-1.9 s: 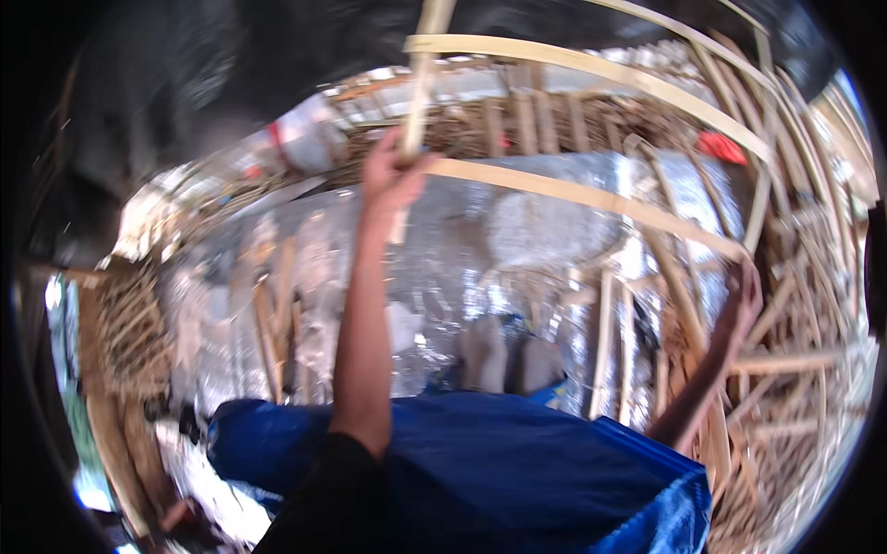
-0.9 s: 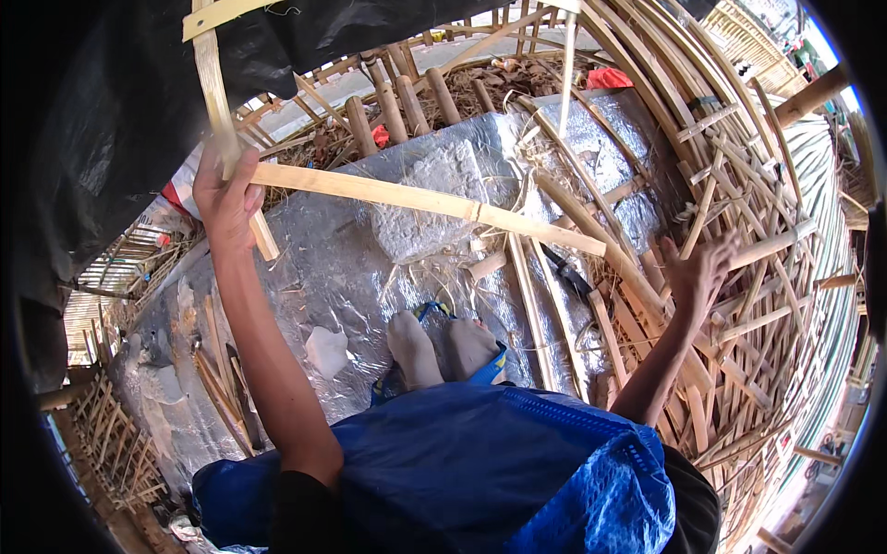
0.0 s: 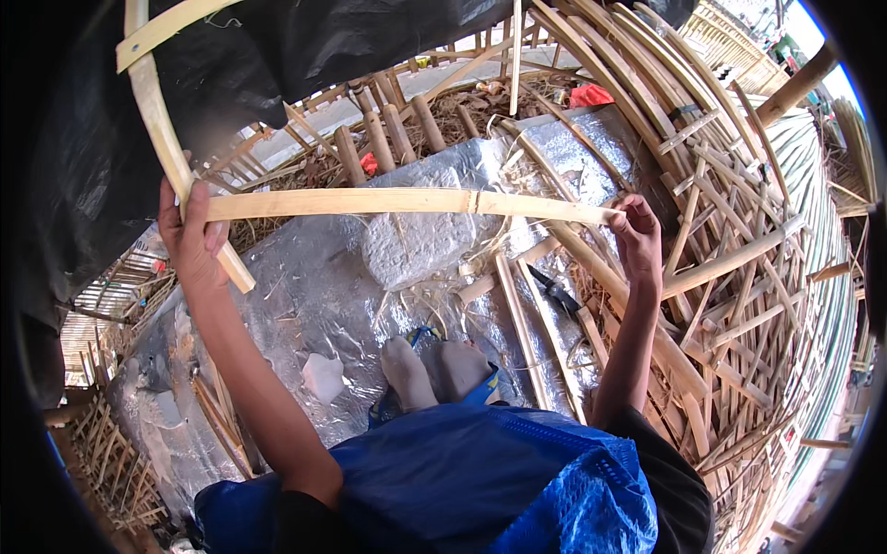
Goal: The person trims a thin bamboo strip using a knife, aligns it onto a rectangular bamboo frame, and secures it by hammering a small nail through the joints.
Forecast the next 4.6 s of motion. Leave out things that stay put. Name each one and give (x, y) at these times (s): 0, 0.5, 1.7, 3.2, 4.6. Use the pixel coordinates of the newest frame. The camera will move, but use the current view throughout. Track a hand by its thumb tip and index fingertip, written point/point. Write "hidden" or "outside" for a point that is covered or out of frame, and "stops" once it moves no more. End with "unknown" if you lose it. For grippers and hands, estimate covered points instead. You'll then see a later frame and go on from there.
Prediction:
rectangular bamboo frame: (173, 28) (186, 74) outside (437, 96) (444, 116)
thin flat bamboo strip: (416, 201) (354, 185) (551, 143) (489, 282) (478, 254)
left hand: (198, 183)/(189, 154) (108, 251)/(208, 127) (190, 164)/(224, 132) (307, 211)/(333, 205) (325, 208)/(350, 209)
right hand: (612, 214)/(618, 205) (585, 153)/(572, 150) (651, 150)/(640, 145) (624, 201)/(609, 209) (625, 205)/(611, 209)

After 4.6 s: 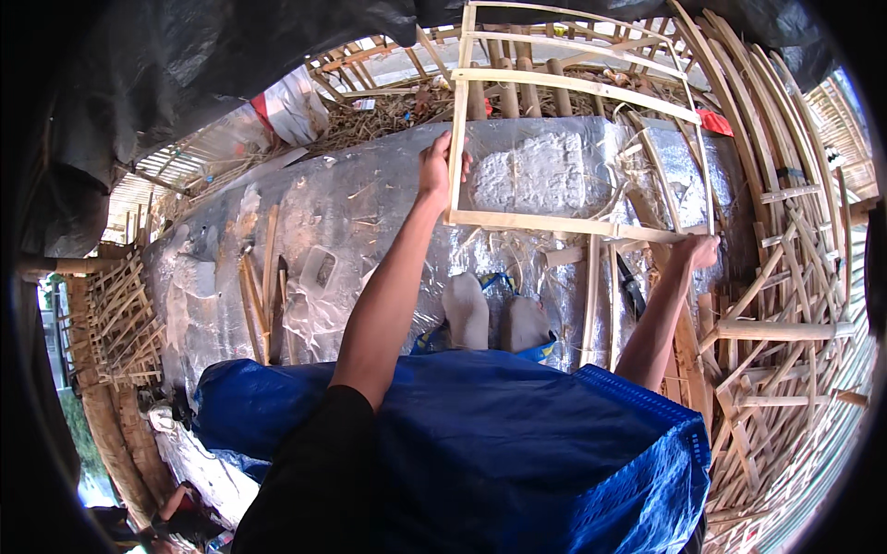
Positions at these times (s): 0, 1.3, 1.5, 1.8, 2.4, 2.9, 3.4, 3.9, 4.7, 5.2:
rectangular bamboo frame: (582, 86) (604, 72) (608, 74) (585, 69) (585, 52) (606, 52) (570, 62) (550, 76) (559, 71) (507, 4)
thin flat bamboo strip: (575, 226) (586, 212) (589, 215) (610, 253) (634, 336) (648, 424) hidden hidden hidden hidden
thick split bamboo piece: (679, 312) (679, 312) (679, 312) (679, 312) (679, 312) (698, 276) (552, 205) (554, 219) (571, 244) (581, 235)
left hand: (444, 131)/(467, 140) (435, 120)/(453, 122) (437, 124)/(451, 126) (446, 118)/(452, 124) (447, 97)/(449, 104) (450, 87)/(436, 88) (438, 93)/(449, 122) (435, 109)/(438, 136) (430, 106)/(435, 139) (377, 72)/(394, 103)
right hand: (717, 235)/(703, 234) (701, 207)/(704, 227) (701, 209)/(704, 231) (717, 251)/(731, 257) (810, 295)/(810, 278) (686, 243)/(693, 226) (562, 226)/(582, 199) (570, 230)/(591, 194) (678, 234)/(697, 233) (714, 219)/(714, 212)

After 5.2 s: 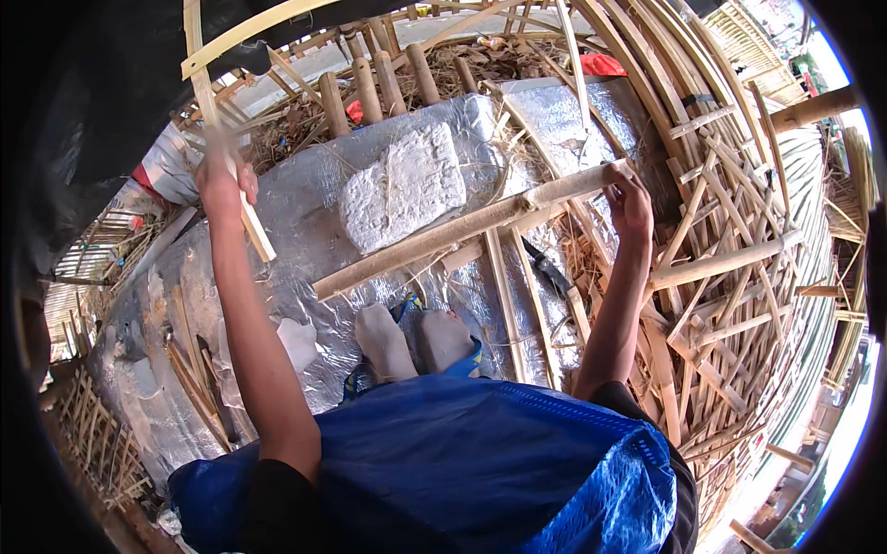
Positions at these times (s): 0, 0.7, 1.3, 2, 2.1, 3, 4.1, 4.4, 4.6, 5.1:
rectangular bamboo frame: (333, 4) (388, 64) (386, 77) (410, 56) (413, 65) (418, 75) (391, 27) (386, 26) (392, 16) (388, 11)
thick split bamboo piece: (474, 224) (445, 195) (451, 198) (490, 211) (494, 213) (469, 201) (464, 195) (462, 194) (466, 197) (475, 196)
left hand: (208, 131)/(235, 157) (268, 158)/(291, 181) (278, 161)/(299, 185) (303, 139)/(324, 166) (311, 139)/(332, 167) (306, 152)/(324, 177) (258, 159)/(281, 181) stops
right hand: (618, 169)/(616, 161) (599, 153)/(595, 148) (599, 158)/(595, 152) (664, 139)/(649, 133) (671, 141)/(654, 127) (606, 139)/(587, 139) (588, 139)/(580, 141) (592, 139)/(579, 135) (597, 142)/(579, 135) (612, 138)/(599, 131)

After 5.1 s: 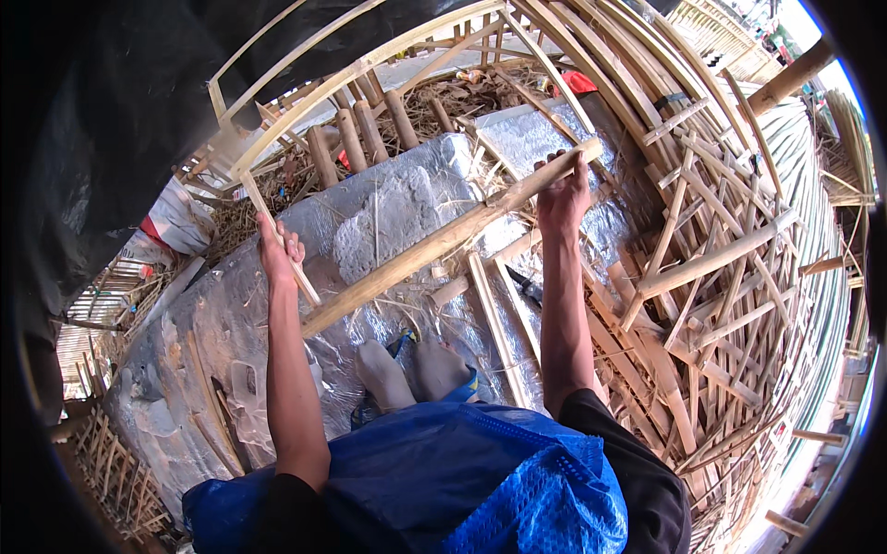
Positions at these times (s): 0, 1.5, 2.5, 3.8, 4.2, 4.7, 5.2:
rectangular bamboo frame: (363, 64) (374, 77) (417, 114) (429, 96) (429, 98) (430, 98) (429, 123)
thick split bamboo piece: (457, 233) (462, 236) (483, 227) (484, 219) (474, 219) stops
black-handled knife: (527, 287) (527, 287) (527, 287) (527, 287) (527, 287) (527, 287) (549, 308)
left hand: (256, 212)/(280, 231) (270, 205)/(296, 225) (320, 200)/(335, 221) (356, 225)/(343, 213) (353, 231)/(340, 201) (370, 247)/(337, 198) (377, 250)/(339, 198)
right hand: (586, 158)/(572, 154) (599, 152)/(594, 149) (615, 183)/(606, 185) (618, 184)/(613, 180) (621, 187)/(611, 184) (613, 190)/(606, 187) (558, 296)/(563, 285)

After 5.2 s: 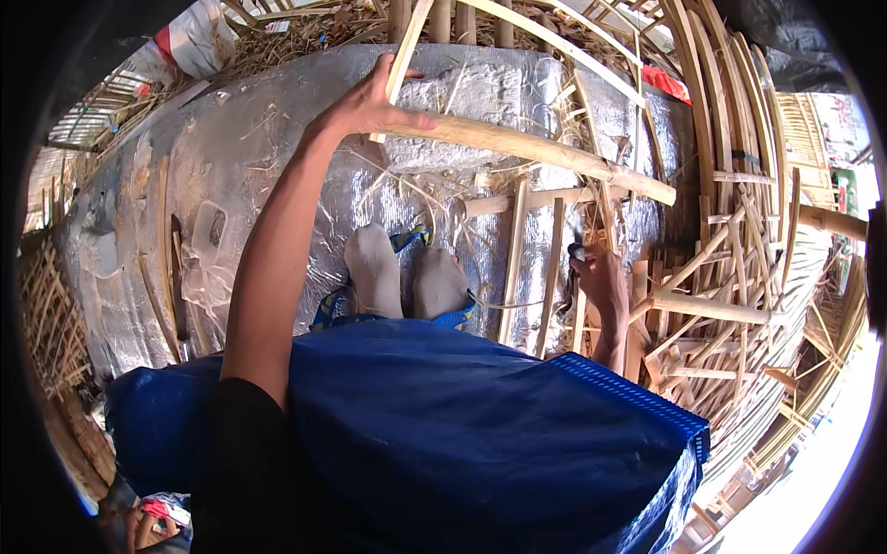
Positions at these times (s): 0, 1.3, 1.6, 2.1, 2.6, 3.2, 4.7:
rectangular bamboo frame: (547, 35) (539, 29) (539, 30) (561, 24) (553, 41) (546, 44) (516, 17)
black-handled knife: (574, 270) (689, 131) (592, 210) (555, 258) (560, 229) stops
left hand: (426, 129)/(403, 59) (427, 133)/(400, 56) (425, 135)/(402, 57) (424, 135)/(404, 57) (441, 99)/(414, 78) (454, 42)/(430, 57) (418, 38)/(401, 53)
right hand: (575, 259)/(583, 252) (737, 158)/(713, 126) (599, 194)/(591, 202) (574, 228)/(581, 230) (448, 163)/(440, 121) (453, 153)/(436, 125) (445, 171)/(427, 142)

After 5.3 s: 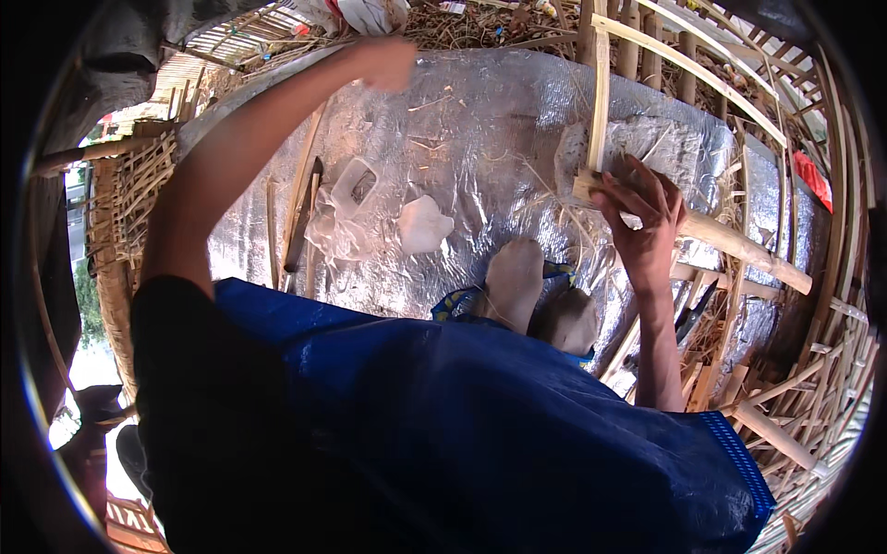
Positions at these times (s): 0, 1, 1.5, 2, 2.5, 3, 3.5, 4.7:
thick split bamboo piece: (700, 227) (719, 239) (717, 238) (710, 237) (712, 236) (710, 236) (712, 238) (705, 234)
black-handled knife: (693, 316) (693, 316) (693, 316) (693, 316) (693, 316) (693, 316) (693, 316) (687, 349)
small nail: hidden hidden (384, 159) (435, 119) (628, 159) (606, 181) stops
left hand: (404, 83)/(392, 85) (379, 176)/(379, 176) (379, 164)/(377, 161) (423, 135)/(434, 126) (620, 159)/(626, 152) (598, 181)/(600, 172) stops
right hand: (605, 203)/(616, 180) (603, 207)/(614, 185) (606, 205)/(618, 185) (608, 205)/(619, 182) (606, 202)/(617, 182) (607, 204)/(619, 183) (608, 205)/(619, 182) (702, 363)/(681, 333)

